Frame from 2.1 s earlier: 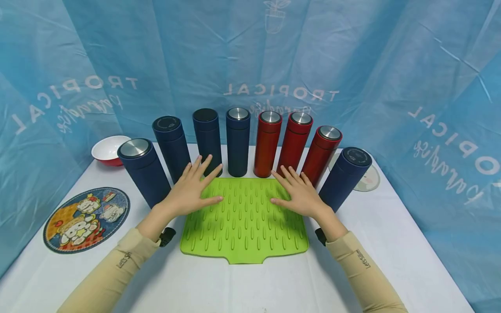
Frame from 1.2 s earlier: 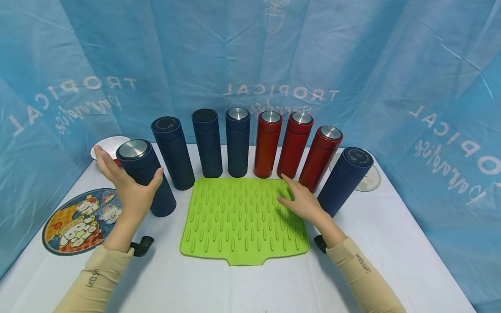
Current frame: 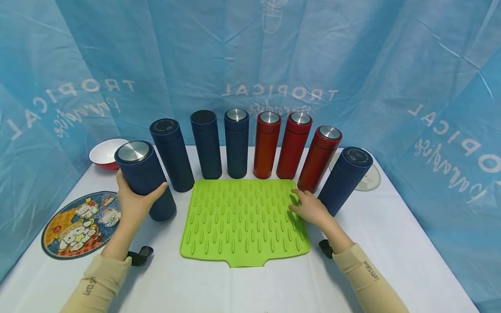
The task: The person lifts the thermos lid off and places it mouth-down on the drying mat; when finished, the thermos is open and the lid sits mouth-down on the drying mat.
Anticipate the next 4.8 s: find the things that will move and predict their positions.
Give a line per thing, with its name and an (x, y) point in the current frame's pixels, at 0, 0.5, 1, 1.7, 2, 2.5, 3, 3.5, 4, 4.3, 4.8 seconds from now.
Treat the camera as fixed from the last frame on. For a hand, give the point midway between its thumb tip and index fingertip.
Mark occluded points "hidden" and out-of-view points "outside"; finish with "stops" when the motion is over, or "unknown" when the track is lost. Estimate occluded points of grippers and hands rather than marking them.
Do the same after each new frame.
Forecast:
dark blue thermos body: (149, 185) (183, 187) (196, 194) (206, 197) (207, 197) (208, 199) stops
blue thermos lid with steel top: (134, 155) (203, 165) (233, 181) (251, 191) (254, 192) (255, 195) (256, 196) (258, 197) stops
left hand: (146, 172) (188, 179) (213, 188) (231, 195) (233, 195) (234, 196) stops
right hand: (285, 197) (284, 196) (284, 195) (258, 176) (250, 180) (248, 187) (248, 189) (249, 192) (250, 198) stops

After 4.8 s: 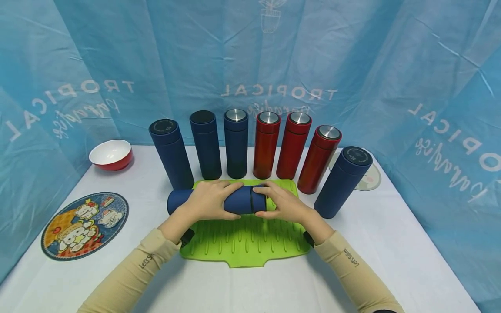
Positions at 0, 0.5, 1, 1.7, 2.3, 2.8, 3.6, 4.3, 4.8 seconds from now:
right hand: (250, 202) (250, 204) (248, 199) (254, 188) (255, 195) (258, 183) (253, 196) (255, 188) (254, 186)

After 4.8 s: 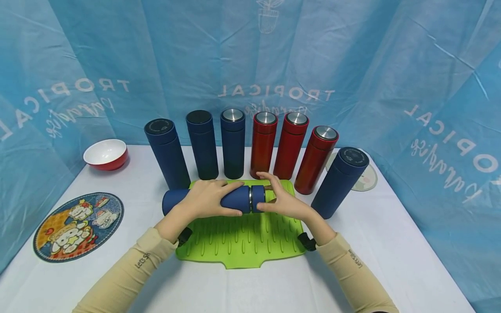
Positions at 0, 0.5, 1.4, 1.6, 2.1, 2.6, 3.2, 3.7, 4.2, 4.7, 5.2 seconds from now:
dark blue thermos body: (207, 202) (207, 202) (205, 201) (203, 203) (189, 192) (165, 189) (150, 191) stops
blue thermos lid with steel top: (258, 199) (259, 200) (261, 196) (262, 194) (264, 193) (263, 195) (262, 196) (261, 196) (258, 194) (254, 193) (250, 190)
left hand: (236, 198) (237, 199) (233, 197) (231, 197) (202, 179) (163, 171) (143, 174) (140, 174) (140, 173) (129, 172) (125, 175)
right hand: (251, 187) (253, 188) (256, 196) (256, 193) (259, 191) (257, 192) (257, 193) (255, 193) (252, 192) (248, 191) (243, 188)

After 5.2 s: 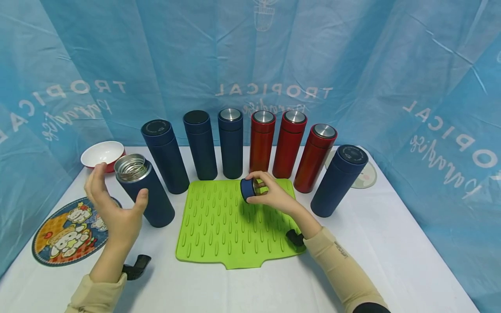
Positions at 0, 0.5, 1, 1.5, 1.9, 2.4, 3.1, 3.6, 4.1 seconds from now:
blue thermos lid with steel top: (249, 190) (245, 186) (237, 181) (221, 182) (210, 184) (205, 188) (204, 194) stops
left hand: (122, 177) (170, 191) (193, 195) (192, 207) (191, 213) (181, 218) stops
right hand: (241, 188) (237, 184) (227, 180) (211, 180) (201, 183) (198, 187) (197, 192) (207, 181) (230, 174)

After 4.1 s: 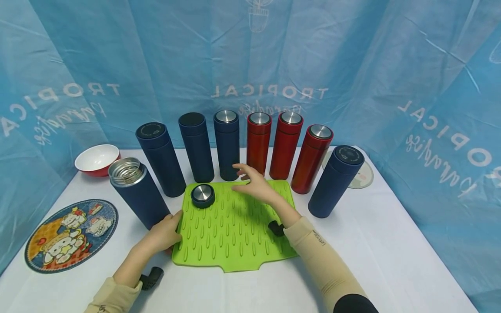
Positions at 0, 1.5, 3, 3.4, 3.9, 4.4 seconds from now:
left hand: (177, 223) (182, 223) (172, 161) (162, 153) (156, 150) (155, 152)
right hand: (227, 176) (283, 205) (284, 211) stops

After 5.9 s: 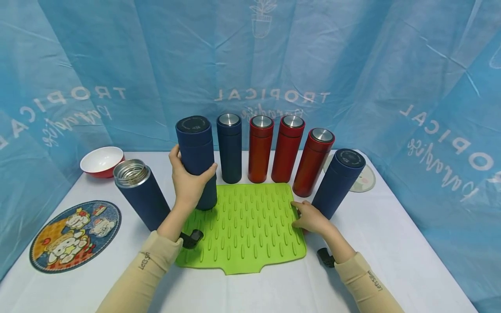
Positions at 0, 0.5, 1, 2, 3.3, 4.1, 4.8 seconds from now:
dark blue thermos body: (200, 168) (210, 180) (216, 190) (219, 204) stops
blue thermos lid with black display top: (194, 130) (210, 143) (237, 162) (267, 198) (268, 204) stops
left hand: (195, 153) (207, 164) (221, 177) (244, 202) stops
right hand: (285, 213) (285, 213) (281, 206) (262, 188) (262, 188) (265, 199) (263, 194)

